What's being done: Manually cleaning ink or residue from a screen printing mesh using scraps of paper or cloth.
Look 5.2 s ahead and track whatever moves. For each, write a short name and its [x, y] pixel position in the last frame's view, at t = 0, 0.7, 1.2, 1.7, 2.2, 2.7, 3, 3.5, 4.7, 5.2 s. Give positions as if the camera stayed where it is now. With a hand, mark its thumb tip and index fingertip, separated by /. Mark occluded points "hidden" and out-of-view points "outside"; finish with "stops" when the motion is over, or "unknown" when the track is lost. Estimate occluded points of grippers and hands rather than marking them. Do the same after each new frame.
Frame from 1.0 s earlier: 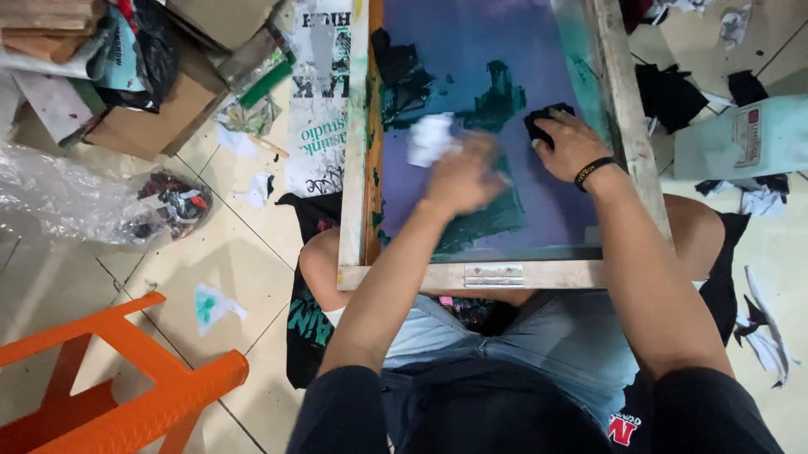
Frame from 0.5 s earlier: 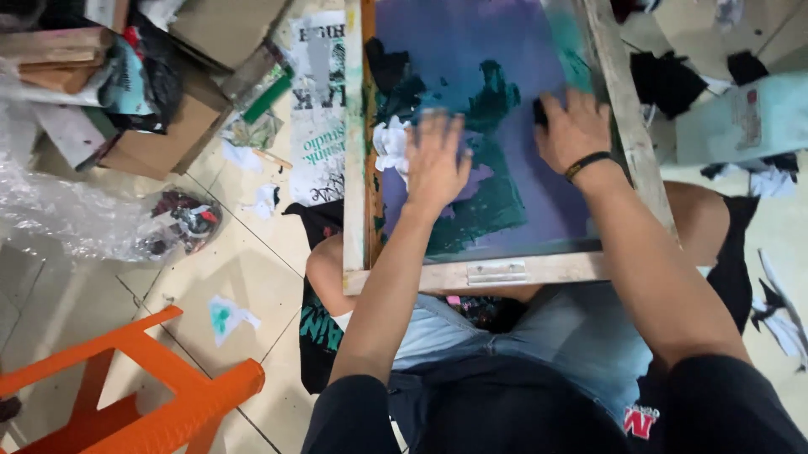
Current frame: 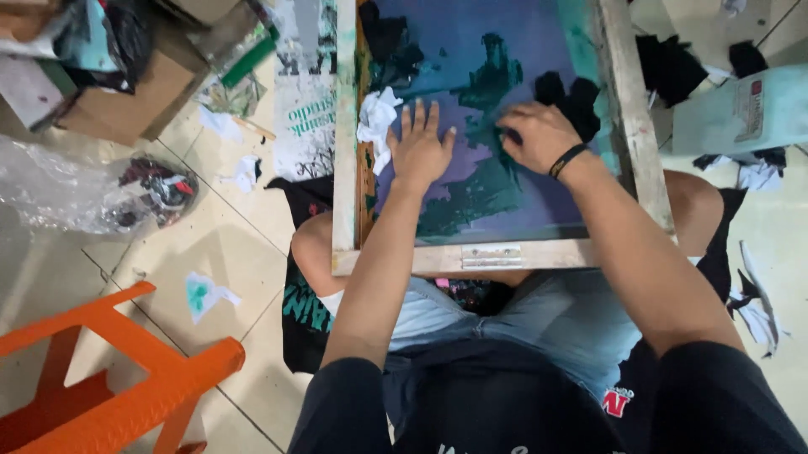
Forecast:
black cloth rag: [571, 103] [571, 103] [571, 103] [571, 103] [571, 103] [571, 103] [571, 103] [565, 97] [534, 118] [530, 90]
left hand: [451, 129]/[436, 106] [452, 134]/[448, 110] [470, 144]/[473, 122] [453, 141]/[466, 118] [454, 141]/[464, 119] [475, 141]/[459, 114] [503, 172]/[493, 129] [525, 180]/[525, 139] [490, 151]/[482, 124] [491, 153]/[472, 125]
right hand: [501, 138]/[499, 124] [483, 146]/[493, 109] [485, 145]/[476, 134] [479, 160]/[480, 159] [486, 155]/[478, 153] [484, 136]/[502, 100] [502, 124]/[504, 98] [567, 100]/[568, 92] [527, 108]/[533, 87] [536, 118]/[539, 96]

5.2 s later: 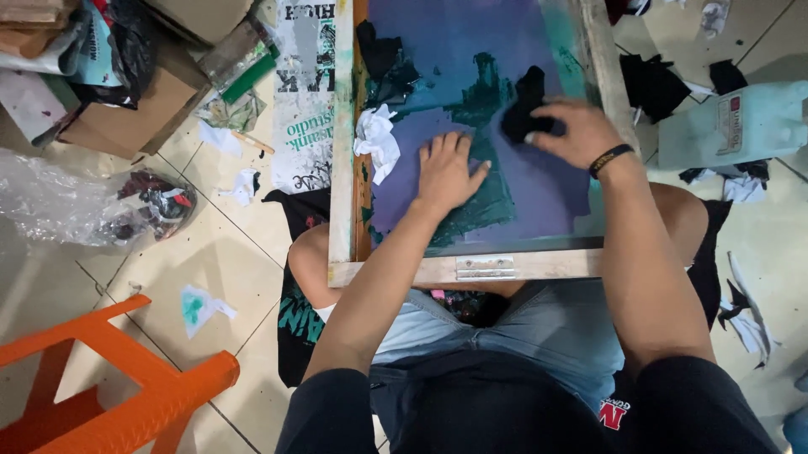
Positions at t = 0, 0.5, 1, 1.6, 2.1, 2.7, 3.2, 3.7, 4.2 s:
black cloth rag: [524, 107] [509, 112] [510, 111] [513, 108] [553, 107] [552, 125] [560, 125] [551, 126] [549, 132]
left hand: [487, 166]/[468, 139] [472, 152]/[470, 137] [472, 151]/[470, 139] [473, 153]/[476, 131] [534, 239]/[542, 182] [502, 134]/[498, 105] [447, 139]/[428, 109] [482, 156]/[459, 118] [439, 128]/[444, 128]
right hand: [530, 134]/[533, 113] [510, 143]/[509, 132] [513, 142]/[512, 131] [515, 132]/[518, 125] [535, 111]/[552, 94] [514, 138]/[511, 118] stops

